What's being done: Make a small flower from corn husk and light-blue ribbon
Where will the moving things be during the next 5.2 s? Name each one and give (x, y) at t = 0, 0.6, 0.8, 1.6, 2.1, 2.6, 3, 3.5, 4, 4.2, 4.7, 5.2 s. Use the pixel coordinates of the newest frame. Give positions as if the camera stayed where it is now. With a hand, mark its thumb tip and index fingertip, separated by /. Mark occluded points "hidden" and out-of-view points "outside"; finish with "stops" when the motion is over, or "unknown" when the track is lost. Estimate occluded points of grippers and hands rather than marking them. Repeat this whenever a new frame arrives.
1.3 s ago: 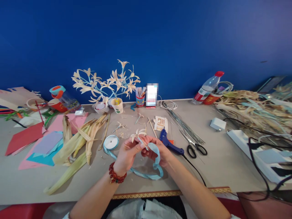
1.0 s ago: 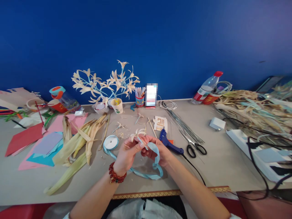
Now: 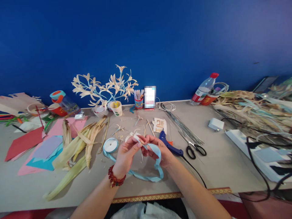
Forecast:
corn husk flower with ribbon-wrapped stem: (136, 137) (135, 137) (135, 137) (136, 136) (137, 135) (139, 136) (135, 134) (134, 135) (133, 136) (132, 136) (126, 136) (132, 144)
light-blue ribbon: (148, 178) (148, 177) (148, 178) (148, 178) (148, 181) (149, 181) (148, 179) (147, 177) (147, 176) (146, 177) (144, 182) (140, 182)
left hand: (142, 143)/(143, 144) (140, 142)/(140, 142) (141, 142)/(141, 141) (142, 141)/(141, 142) (142, 142)/(141, 141) (143, 142)/(141, 140) (139, 139)/(137, 139) (138, 138)/(136, 138) (141, 141)/(140, 140) (140, 140)/(139, 140) (132, 143)/(131, 142) (137, 152)/(137, 149)
right hand: (147, 147)/(147, 145) (146, 147)/(145, 145) (146, 144)/(146, 146) (147, 141)/(147, 147) (147, 142)/(146, 143) (146, 143)/(147, 145) (146, 147)/(144, 140) (147, 144)/(142, 139) (147, 145)/(143, 143) (146, 146)/(143, 143) (153, 142)/(150, 140) (145, 160)/(144, 155)

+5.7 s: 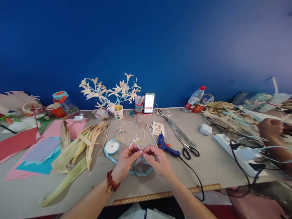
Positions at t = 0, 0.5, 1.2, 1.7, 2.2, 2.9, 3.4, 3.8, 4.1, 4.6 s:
corn husk flower with ribbon-wrapped stem: (136, 144) (131, 142) (127, 139) (125, 138) (126, 140) (127, 140) (128, 140) (127, 140) (127, 139) (130, 139)
light-blue ribbon: (141, 173) (141, 168) (139, 167) (137, 167) (134, 169) stops
black-handled scissors: (188, 148) (187, 149) (202, 149) (159, 173) (148, 168) (149, 167) stops
left hand: (141, 152)/(139, 151) (137, 147)/(135, 148) (132, 143)/(130, 144) (130, 143)/(128, 144) (132, 143)/(130, 145) (133, 144)/(131, 146) (133, 143)/(131, 146) (132, 143)/(131, 146) (132, 143)/(131, 145) (137, 149)/(135, 151)
right hand: (142, 154)/(143, 157) (186, 150)/(190, 149) (204, 150)/(204, 148) (155, 181)/(165, 180) (145, 172)/(151, 175) (147, 170)/(153, 174) stops

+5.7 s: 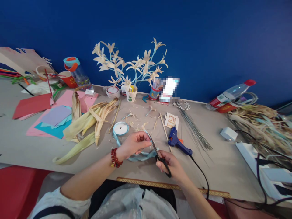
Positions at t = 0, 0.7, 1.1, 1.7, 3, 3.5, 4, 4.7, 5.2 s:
corn husk flower with ribbon-wrapped stem: (144, 128) (144, 128) (143, 128) (144, 129) (137, 125) (135, 128) (137, 135) stops
light-blue ribbon: (144, 157) (143, 157) (143, 157) (143, 156) (143, 155) (141, 153) (137, 153) stops
black-handled scissors: (159, 158) (159, 157) (158, 157) (158, 156) (158, 160) (158, 154) (157, 152) (157, 151) (159, 150)
left hand: (153, 142)/(147, 143) (154, 144)/(147, 143) (153, 144)/(147, 143) (154, 145)/(148, 143) (145, 131)/(143, 132) (144, 132)/(143, 131) (147, 138)/(145, 136) stops
right hand: (156, 162)/(163, 163) (154, 162)/(163, 162) (153, 162)/(164, 162) (152, 160)/(163, 160) (156, 169)/(163, 168) (153, 156)/(159, 160) (152, 154)/(156, 159) (151, 154)/(157, 159) (154, 151)/(157, 158)

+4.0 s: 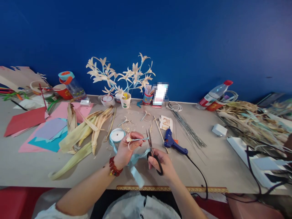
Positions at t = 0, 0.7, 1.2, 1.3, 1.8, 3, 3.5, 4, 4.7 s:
corn husk flower with ribbon-wrapped stem: (132, 140) (132, 141) (131, 140) (131, 139) (133, 131) (136, 131) (135, 132) (138, 132) (143, 131)
black-handled scissors: (152, 154) (152, 153) (154, 152) (156, 150) (165, 158) (163, 165) stops
left hand: (142, 141)/(140, 140) (143, 142)/(141, 140) (142, 141)/(140, 140) (142, 140)/(140, 139) (140, 137)/(138, 138) (142, 138)/(141, 138) (142, 136)/(138, 137) (159, 139)/(154, 140) (141, 129)/(142, 129)
right hand: (148, 156)/(153, 162) (147, 156)/(154, 161) (150, 153)/(154, 160) (151, 152)/(155, 158) (162, 162)/(168, 159) (154, 150)/(155, 145) (144, 144)/(144, 140) (155, 154)/(158, 152) (160, 137)/(159, 138)

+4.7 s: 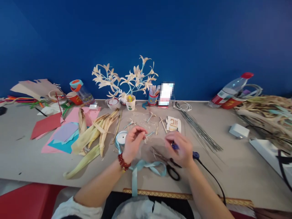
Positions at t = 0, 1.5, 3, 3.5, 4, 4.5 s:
corn husk flower with ribbon-wrapped stem: (147, 134) (141, 129) (142, 129) (141, 129) (143, 129) (146, 111)
left hand: (145, 132)/(146, 132) (143, 131)/(142, 131) (147, 136)/(146, 134) (147, 135)/(146, 134) (148, 136)/(147, 135) (144, 119)/(143, 118)
right hand: (165, 141)/(164, 141) (150, 140)/(149, 139) (151, 140)/(151, 140) (153, 136)/(152, 140) (150, 139)/(152, 141) (146, 146)/(149, 150)

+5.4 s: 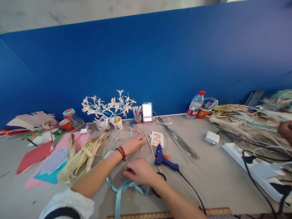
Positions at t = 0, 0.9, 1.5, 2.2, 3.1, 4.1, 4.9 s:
pale corn husk strip: (88, 152) (88, 152) (88, 152) (88, 152) (88, 152) hidden (131, 165)
left hand: (140, 145)/(147, 143) (125, 135)/(124, 136) unknown
right hand: (126, 174)/(128, 173) (124, 177)/(127, 178) (128, 163)/(130, 166) (128, 164)/(131, 167) (128, 164)/(131, 167) (133, 163)/(134, 168) (128, 168)/(131, 173)

